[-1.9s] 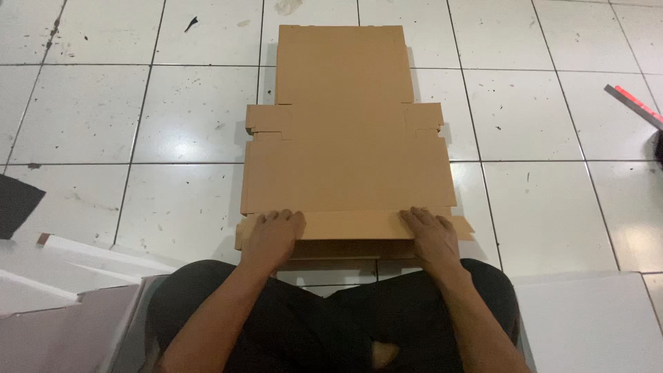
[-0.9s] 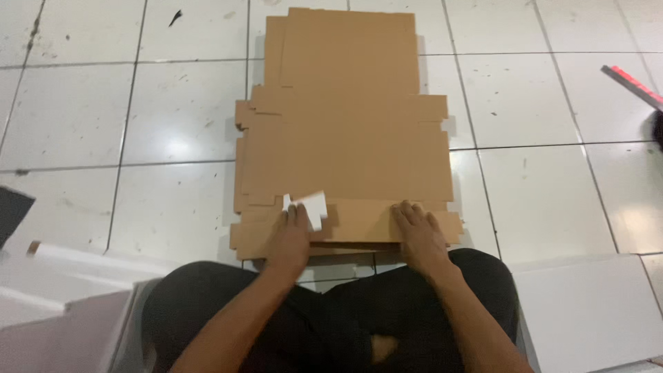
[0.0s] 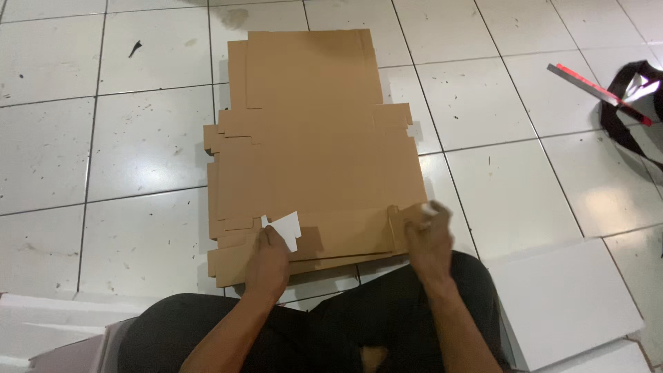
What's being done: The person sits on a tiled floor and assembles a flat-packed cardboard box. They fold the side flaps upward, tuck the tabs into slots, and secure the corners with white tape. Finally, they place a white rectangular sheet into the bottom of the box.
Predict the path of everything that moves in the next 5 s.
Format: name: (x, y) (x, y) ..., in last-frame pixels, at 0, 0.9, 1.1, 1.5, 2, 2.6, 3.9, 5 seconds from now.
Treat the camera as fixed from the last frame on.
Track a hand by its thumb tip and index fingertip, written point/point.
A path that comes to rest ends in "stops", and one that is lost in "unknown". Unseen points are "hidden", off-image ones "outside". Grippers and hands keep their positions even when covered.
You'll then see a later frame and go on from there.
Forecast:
brown cardboard box blank: (316, 140) (308, 155) (306, 151) (293, 147) (294, 125) (302, 127) (301, 127) (302, 149)
left hand: (279, 257)/(269, 228) (261, 288)/(275, 246) (253, 234)/(246, 220) (235, 131)/(213, 133) (241, 95)/(223, 106) (253, 100)/(227, 97) (243, 116)/(234, 102) (231, 253)/(210, 234)
right hand: (410, 223)/(433, 204) (354, 282)/(365, 249) (361, 244)/(371, 228) (351, 128)/(367, 121) (338, 94)/(358, 88) (342, 99)/(354, 85) (332, 114)/(356, 83) (321, 284)/(311, 249)

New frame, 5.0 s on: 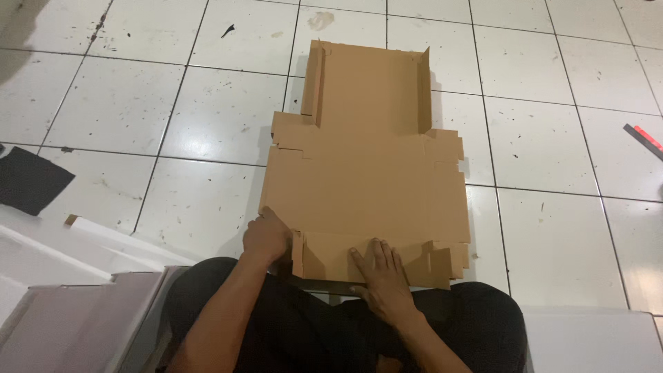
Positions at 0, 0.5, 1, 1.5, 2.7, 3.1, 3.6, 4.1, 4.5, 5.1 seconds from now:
brown cardboard box blank: (366, 155) (373, 156) (371, 157) (375, 157) (377, 147) (369, 150) (372, 147) (375, 153) stops
left hand: (277, 235)/(262, 214) (334, 237)/(333, 215) (281, 227)/(275, 212) (306, 257)/(306, 218) (328, 211)/(306, 205) (316, 210)/(302, 206) (309, 225)/(305, 219) (370, 258)/(381, 240) (419, 240)/(441, 220) (422, 225)/(441, 211)
right hand: (353, 287)/(353, 251) (369, 284)/(354, 251) (353, 284)/(355, 247) (389, 284)/(386, 251) (426, 223)/(444, 208) (421, 227)/(431, 223) (425, 240)/(433, 231) (428, 238)/(434, 239) (482, 237)/(482, 228) (473, 239)/(471, 237)

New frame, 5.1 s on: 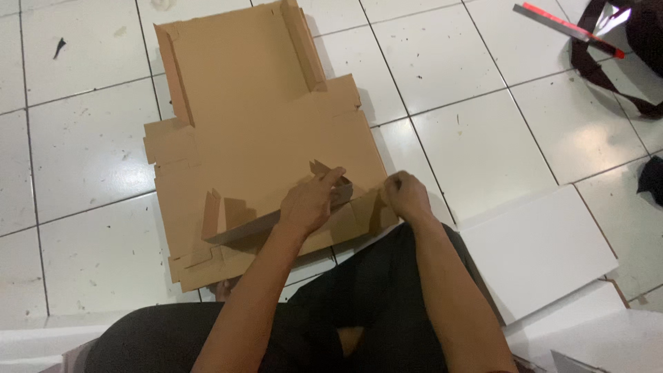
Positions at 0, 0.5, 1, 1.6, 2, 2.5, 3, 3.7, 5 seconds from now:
brown cardboard box blank: (259, 133) (256, 120) (250, 142) (253, 146) (253, 146) (252, 144) (253, 145) (254, 145) (261, 141)
left hand: (326, 195)/(341, 172) (318, 185)/(334, 150) (322, 213)/(341, 184) (326, 212)/(340, 185) (324, 211)/(342, 186) (325, 213)/(342, 185) (324, 211)/(344, 184) (324, 213)/(348, 185) (338, 205)/(339, 183)
right hand: (390, 183)/(391, 180) (372, 199)/(401, 172) (388, 192)/(381, 185) (370, 215)/(359, 198) (361, 204)/(362, 201) (363, 201)/(362, 199) (356, 201)/(351, 203) (357, 200)/(357, 202) (359, 200)/(352, 192)

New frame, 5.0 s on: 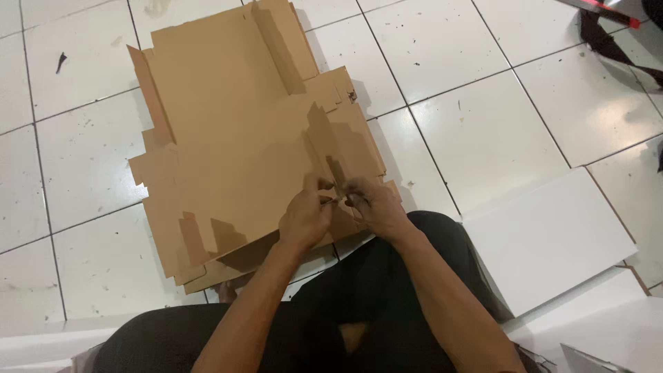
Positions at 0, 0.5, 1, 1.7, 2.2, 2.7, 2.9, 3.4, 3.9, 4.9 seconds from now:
brown cardboard box blank: (245, 143) (243, 143) (237, 140) (230, 139) (224, 140) (255, 136) (251, 143) (219, 153) (223, 153) (225, 157)
left hand: (326, 203)/(327, 181) (326, 208)/(334, 190) (327, 211)/(334, 194) (320, 205)/(330, 188) (321, 203)/(329, 187) (245, 228)/(248, 206) (205, 246)/(194, 240) (194, 256)/(175, 229) (219, 285)/(231, 264) (229, 278)/(229, 275)
right hand: (349, 196)/(342, 189) (347, 186)/(348, 183) (344, 194)/(352, 193) (348, 194)/(350, 199) (325, 191)/(340, 198) (371, 169)/(381, 179) (376, 162)/(382, 173) (318, 209)/(298, 199) (247, 277)/(251, 269) (264, 262)/(272, 265)

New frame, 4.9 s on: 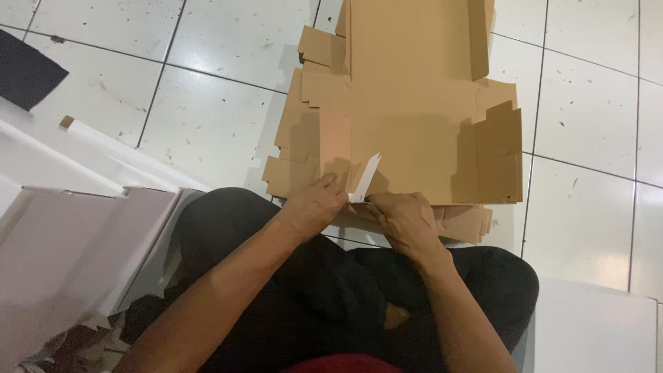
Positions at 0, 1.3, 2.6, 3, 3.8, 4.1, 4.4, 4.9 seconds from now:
left hand: (333, 202)/(336, 200) (342, 204)/(341, 203) (343, 198)/(342, 201) (349, 200)/(345, 203) (344, 201)/(347, 202) (344, 194)/(342, 190) (333, 201)/(330, 201) (339, 199)/(336, 200)

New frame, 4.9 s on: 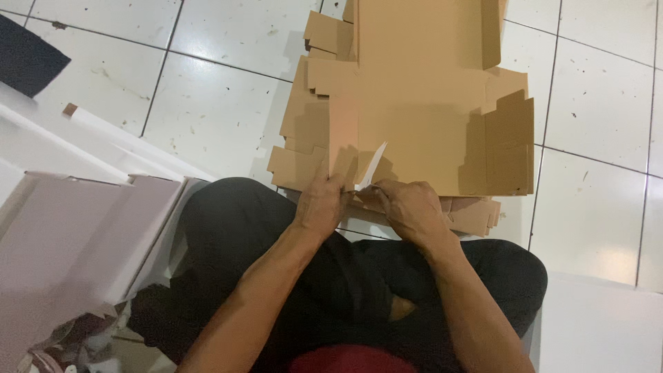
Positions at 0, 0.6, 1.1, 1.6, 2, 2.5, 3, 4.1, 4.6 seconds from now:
left hand: (345, 189)/(341, 189) (345, 193)/(340, 193) (350, 190)/(344, 191) (358, 193)/(351, 187) (362, 190)/(351, 186) (351, 181)/(344, 186) (358, 185)/(346, 182) (348, 190)/(347, 193) (352, 197)/(356, 197)

